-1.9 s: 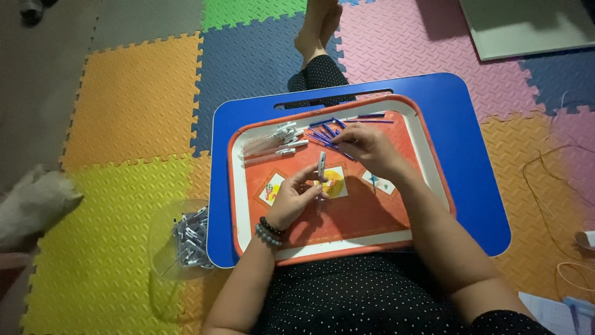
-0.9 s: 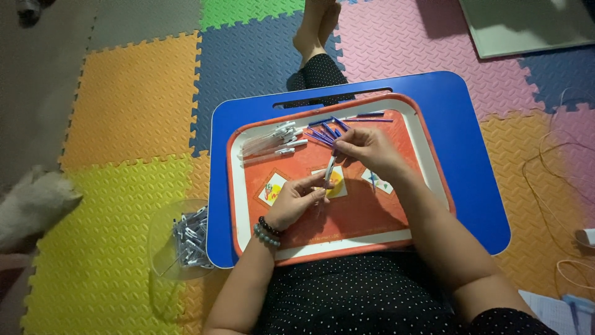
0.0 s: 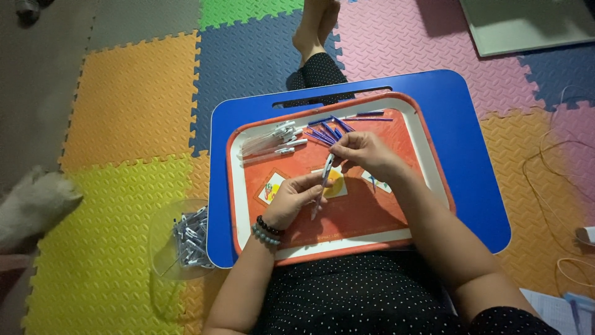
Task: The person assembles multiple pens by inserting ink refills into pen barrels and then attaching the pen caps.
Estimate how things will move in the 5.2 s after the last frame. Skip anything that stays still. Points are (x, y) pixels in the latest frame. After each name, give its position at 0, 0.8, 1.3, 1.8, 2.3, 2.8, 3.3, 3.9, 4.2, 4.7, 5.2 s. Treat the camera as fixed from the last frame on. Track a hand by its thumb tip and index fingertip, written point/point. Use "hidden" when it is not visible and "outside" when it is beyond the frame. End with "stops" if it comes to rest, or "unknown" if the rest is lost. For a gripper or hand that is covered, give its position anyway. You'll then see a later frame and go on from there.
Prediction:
clear pen barrel with white clip: (324, 184) (319, 176) (198, 173) hidden hidden hidden hidden hidden hidden hidden hidden
clear pen barrel with white clip: (270, 155) (270, 155) (270, 155) (270, 155) (273, 156) (322, 174) (324, 177) (317, 176) (318, 177) (323, 180) (326, 181)
thin blue ink refill: hidden hidden hidden hidden hidden hidden hidden hidden (349, 120) (340, 129) (336, 136)
left hand: (320, 186)/(325, 172) (316, 182)/(320, 167) (207, 181)/(194, 167) (202, 166)/(202, 156) (272, 162)/(268, 154) (322, 181)/(322, 167) (323, 187)/(324, 172) (319, 182)/(320, 164) (319, 184)/(321, 167) (324, 189)/(325, 169) (325, 193)/(327, 173)
right hand: (334, 148)/(334, 151) (368, 125)/(371, 119) (375, 166)/(380, 158) (373, 161)/(379, 158) (379, 138)/(382, 129) (335, 135)/(339, 124) (331, 147)/(330, 144) (352, 129)/(355, 127) (353, 124)/(356, 122) (339, 138)/(345, 112) (332, 149)/(334, 119)

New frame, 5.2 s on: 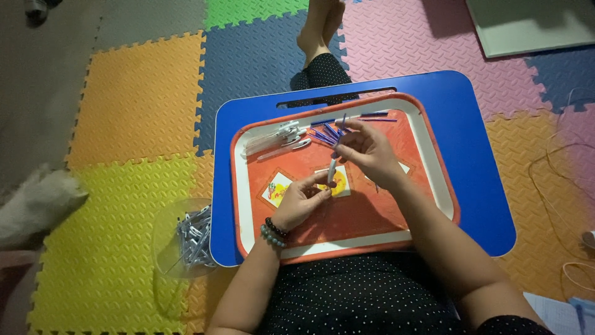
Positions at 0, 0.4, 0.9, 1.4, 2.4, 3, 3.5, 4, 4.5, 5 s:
thin blue ink refill: (340, 136) (348, 133) (334, 160) hidden hidden hidden hidden hidden hidden hidden
short blue pen cap: hidden hidden hidden (372, 137) (340, 155) (339, 156) hidden hidden hidden hidden
left hand: (328, 193)/(331, 173) (329, 193)/(332, 174) (327, 192)/(329, 172) (321, 183)/(321, 162) (329, 194)/(331, 174) (327, 190)/(330, 175) (327, 187)/(330, 176) (326, 188)/(329, 176) (327, 189)/(330, 177) (329, 193)/(333, 181)
right hand: (336, 149)/(339, 119) (347, 142)/(350, 118) (367, 130)/(364, 117) (375, 145)/(380, 141) (346, 144)/(345, 137) (341, 147)/(341, 149) (338, 151)/(340, 156) (338, 152)/(341, 158) stops

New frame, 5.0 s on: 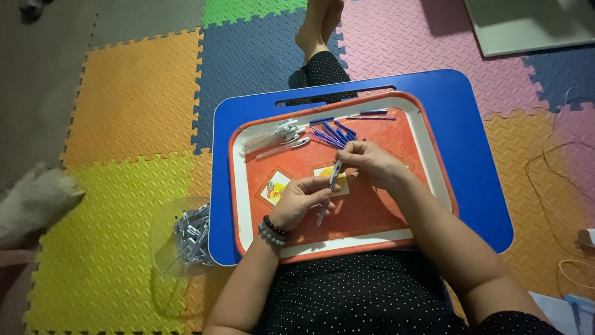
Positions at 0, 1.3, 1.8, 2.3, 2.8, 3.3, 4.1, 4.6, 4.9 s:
clear pen barrel with white clip: (284, 148) (284, 148) (287, 148) (328, 173) (331, 177) (324, 176) (315, 169) (327, 181) (324, 178)
thin blue ink refill: (372, 118) (372, 118) (372, 118) (372, 118) (372, 118) (370, 117) (348, 131) (354, 142) hidden
left hand: (329, 191)/(333, 179) (188, 203)/(179, 197) (285, 154)/(282, 143) (328, 183)/(328, 166) (331, 188)/(334, 171) (321, 180)/(325, 165) (312, 177)/(315, 163) (323, 190)/(330, 177) (322, 186)/(327, 171)
right hand: (338, 152)/(343, 158) (358, 140)/(360, 139) (358, 148)/(361, 143) (348, 141)/(348, 131) (341, 146)/(341, 138) (385, 115)/(385, 114) (368, 120)/(367, 117) (364, 122)/(364, 118) (357, 138)/(356, 132)

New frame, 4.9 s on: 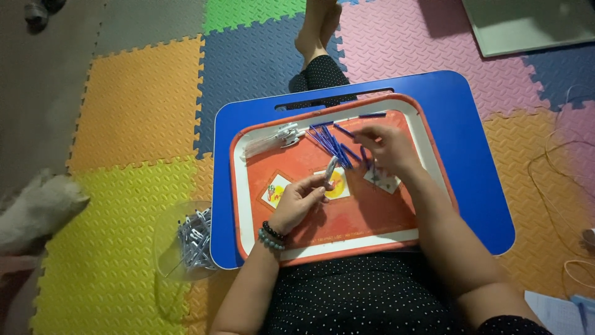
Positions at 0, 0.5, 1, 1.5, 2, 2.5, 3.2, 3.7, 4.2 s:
clear pen barrel with white clip: (324, 181) (319, 175) (330, 184) (331, 185) (331, 185) (332, 186) (327, 184) (327, 184) (286, 160)
short blue pen cap: (364, 157) (362, 155) (343, 148) (343, 148) (342, 153) (343, 155) hidden hidden hidden
left hand: (323, 189)/(328, 174) (317, 182)/(319, 168) (327, 192)/(330, 178) (326, 193)/(331, 178) (328, 196)/(332, 181) (328, 195)/(331, 182) (322, 187)/(325, 177) (323, 186)/(327, 177) (285, 171)/(286, 159)
right hand: (357, 141)/(356, 135) (357, 154)/(362, 151) (350, 139)/(350, 129) (350, 140)/(349, 131) (348, 143)/(348, 134) (348, 142)/(346, 137) (341, 152)/(342, 152) (341, 152)/(340, 152) (371, 137)/(374, 135)

